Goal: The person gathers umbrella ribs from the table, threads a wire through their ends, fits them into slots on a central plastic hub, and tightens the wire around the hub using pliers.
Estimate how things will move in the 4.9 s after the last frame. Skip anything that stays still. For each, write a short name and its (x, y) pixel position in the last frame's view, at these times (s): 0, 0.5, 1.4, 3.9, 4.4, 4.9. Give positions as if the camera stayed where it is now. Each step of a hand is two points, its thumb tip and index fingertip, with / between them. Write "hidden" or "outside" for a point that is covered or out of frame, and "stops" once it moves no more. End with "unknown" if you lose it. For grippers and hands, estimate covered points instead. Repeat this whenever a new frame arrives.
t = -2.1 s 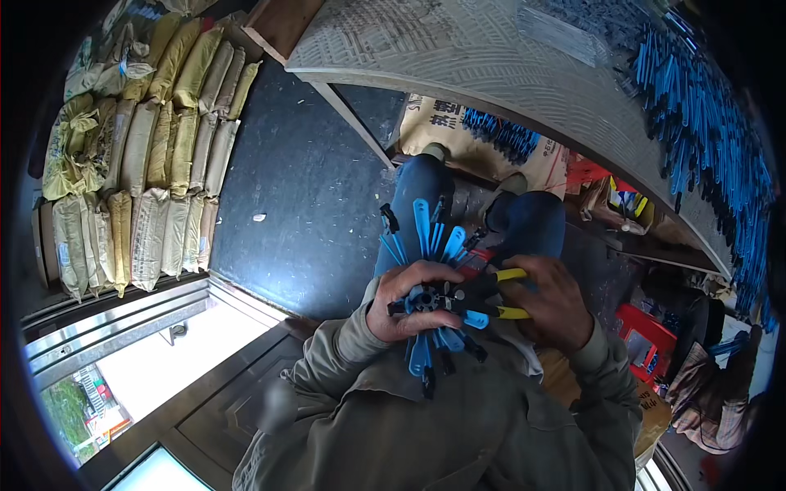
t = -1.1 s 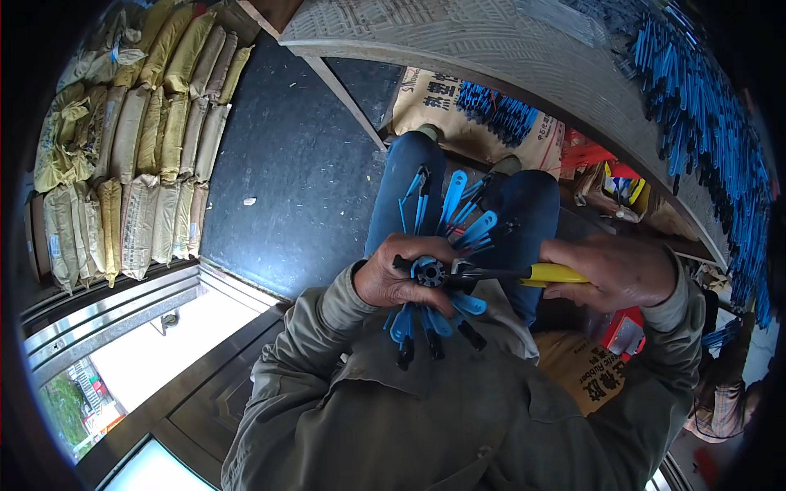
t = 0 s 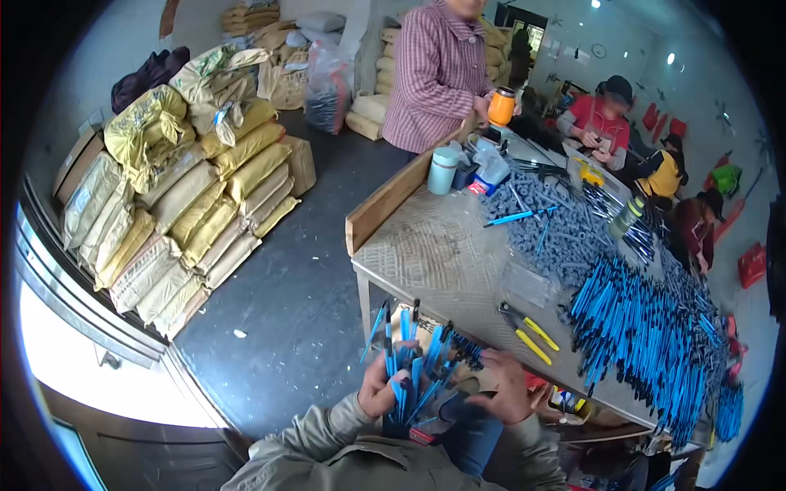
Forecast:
blue umbrella rib assembly with hub: (408, 365) (526, 394) (436, 314) (404, 234) stops
left hand: (406, 376)/(411, 345) (478, 396)/(465, 327) (455, 340)/(446, 296) unknown
right hand: (468, 398)/(485, 359) (449, 420)/(469, 387) (419, 391)/(442, 336) unknown

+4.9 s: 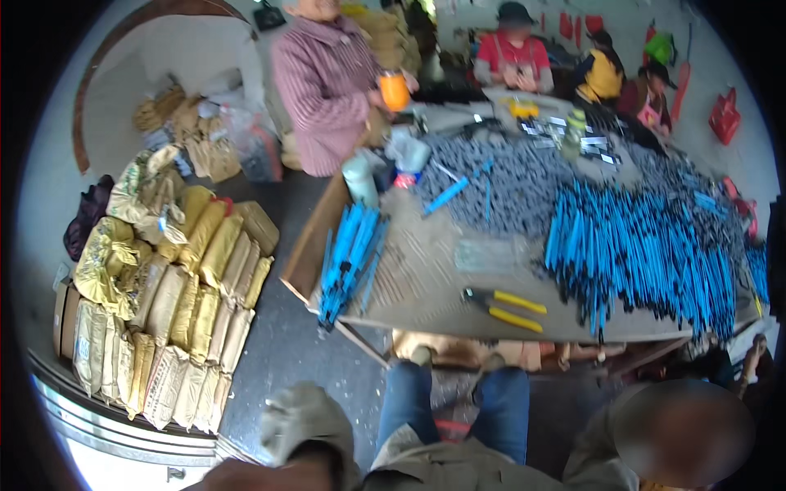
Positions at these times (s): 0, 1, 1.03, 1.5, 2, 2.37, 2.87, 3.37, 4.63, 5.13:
bunch of blue umbrella ribs: hidden hidden hidden (594, 224) (619, 152) (597, 277) (451, 348) (445, 358) (462, 376) (453, 386)
right hand: (685, 453)/(674, 445) (584, 221)/(593, 219) (583, 220)/(592, 219) (592, 212)/(601, 212) (616, 147)/(623, 148) (604, 263)/(607, 253) (456, 380)/(460, 368) (528, 299)/(538, 271) (631, 371)/(632, 383) (470, 406)/(477, 386)

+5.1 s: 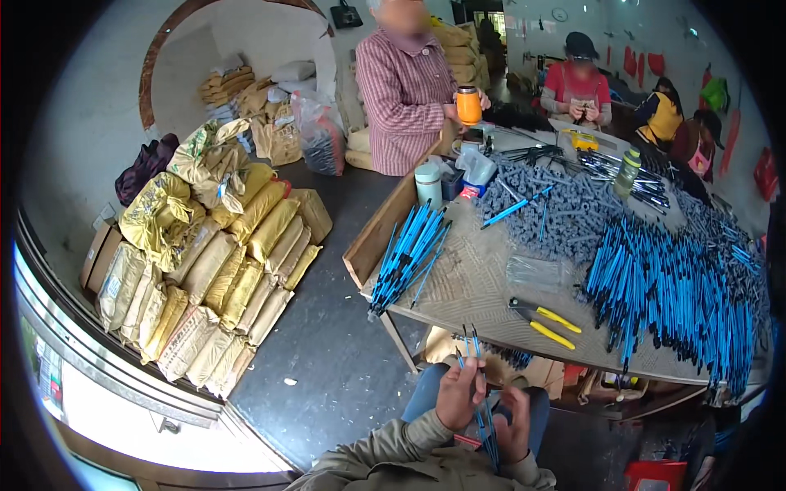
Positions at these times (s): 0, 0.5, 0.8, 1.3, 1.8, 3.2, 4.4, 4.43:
bunch of blue umbrella ribs: (479, 393) (478, 391) (473, 397) (473, 398) (458, 385) (483, 391) (466, 377) (456, 370)
left hand: (468, 357)/(482, 362) (472, 361)/(483, 366) (467, 367)/(479, 372) (468, 372)/(478, 367) (457, 373)/(470, 372) (485, 398)/(495, 384) (468, 379)/(482, 380) (459, 375)/(474, 376)
right hand: (490, 417)/(501, 398) (480, 417)/(490, 404) (480, 422)/(489, 410) (496, 404)/(508, 383) (593, 444)/(554, 452) (478, 418)/(484, 421) (504, 387)/(506, 368) (506, 376)/(508, 357)

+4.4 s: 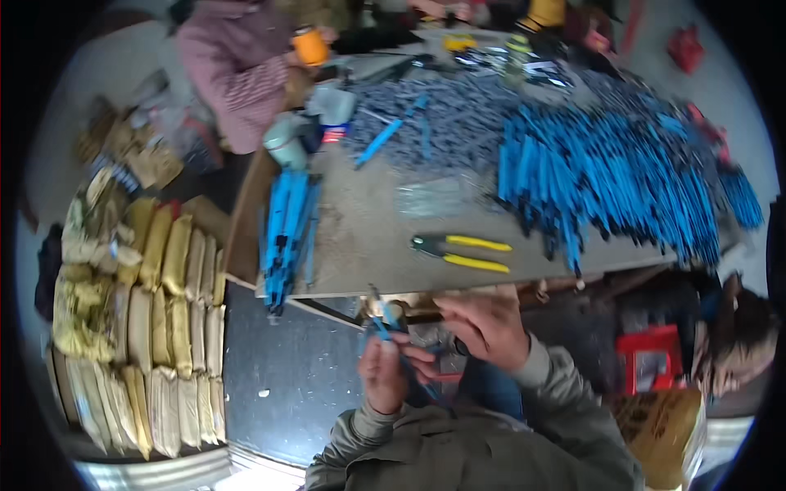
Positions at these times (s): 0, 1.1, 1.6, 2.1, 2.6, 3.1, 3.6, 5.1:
bunch of blue umbrella ribs: (393, 340) (408, 343) (430, 358) (417, 328) (437, 337) (402, 322) (426, 345) (456, 338)
blue folding umbrella rib: hidden (628, 119) (644, 137) (489, 333) (477, 358) hidden hidden hidden
left hand: (398, 345)/(416, 339) (406, 323)/(419, 322) (414, 333)/(426, 333) (400, 312)/(416, 301) (440, 336)/(449, 321) (395, 311)/(394, 303) (427, 339)/(435, 337) (432, 308)/(447, 310)
right hand: (451, 334)/(445, 312) (624, 135)/(631, 132) (640, 134)/(636, 126) (490, 322)/(471, 320) (465, 349)/(452, 347) (614, 142)/(623, 146) (626, 115)/(637, 123) (572, 145)/(584, 147)

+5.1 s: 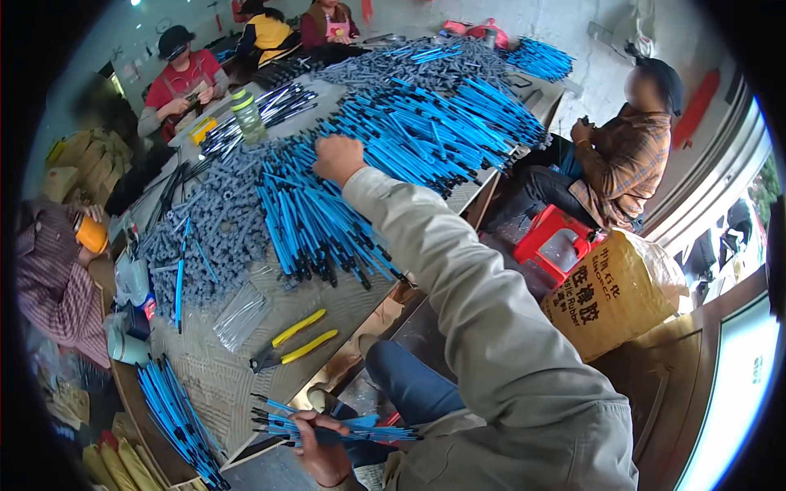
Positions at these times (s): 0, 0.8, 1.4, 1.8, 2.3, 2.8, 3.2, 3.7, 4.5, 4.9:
bunch of blue umbrella ribs: (334, 426) (335, 435) (315, 434) (317, 438) (341, 442) (314, 461) (313, 451) (285, 447) (284, 473) (302, 475)
blue folding umbrella rib: hidden (352, 137) (349, 421) (341, 432) hidden hidden hidden hidden hidden hidden
blue folding umbrella rib: hidden (275, 207) (275, 207) (275, 207) (275, 207) (290, 197) (263, 212) (312, 410) hidden hidden
left hand: (294, 423)/(307, 411) (311, 425)/(326, 417) (306, 424)/(298, 397) (318, 430)/(299, 423) (313, 434)/(305, 425) (299, 460)/(297, 446) (289, 443)/(291, 425) (258, 441)/(254, 429) (275, 489)/(268, 477) (316, 471)/(314, 459)
right hand: (312, 166)/(325, 157) (331, 126)/(335, 132) (341, 421)/(333, 425) (359, 438)/(357, 430) (346, 413)/(341, 408) (311, 193)/(323, 185) (326, 240)/(336, 244) (387, 407)/(385, 404) (348, 337)/(339, 326) (321, 164)/(334, 155)

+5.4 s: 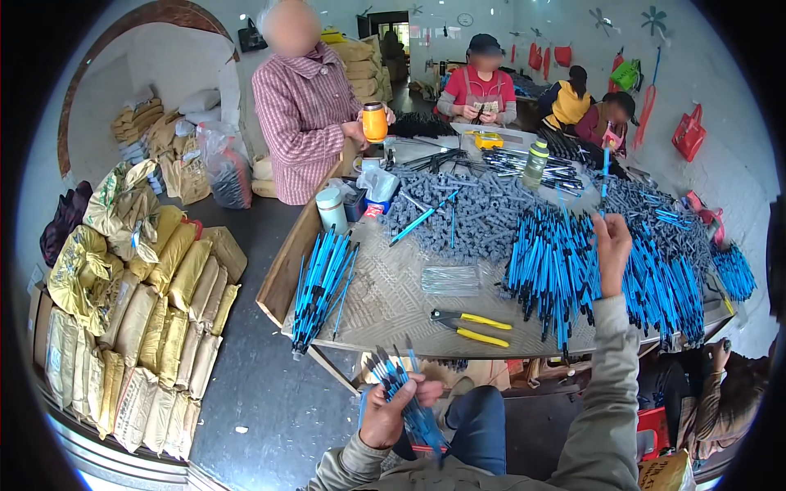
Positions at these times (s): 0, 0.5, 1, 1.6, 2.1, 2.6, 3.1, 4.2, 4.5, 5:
bunch of blue umbrella ribs: (405, 399) (400, 380) (418, 383) (408, 384) (432, 387) (445, 390) (446, 397) (411, 406) (425, 404) (435, 404)
blue folding umbrella rib: (604, 196) (454, 379) (437, 371) hidden hidden hidden hidden hidden hidden hidden
blue folding umbrella rib: hidden hidden hidden hidden hidden hidden hidden hidden (543, 236) (602, 280)
left hand: (410, 382)/(421, 376) (400, 368)/(410, 361) (402, 368)/(416, 360) (414, 376)/(413, 364) (450, 405)/(453, 390) (457, 409)/(462, 400) (461, 416)/(465, 408) (393, 419)/(401, 412) (426, 414)/(432, 402) (439, 395)/(446, 386)
right hand: (596, 220)/(599, 228) (467, 395)/(481, 390) (453, 394)/(466, 388) (437, 396)/(448, 391) (455, 405)/(459, 384) (450, 394)/(447, 386) (440, 411)/(439, 402) (546, 251)/(550, 248) (543, 235)/(548, 236) (600, 276)/(592, 270)

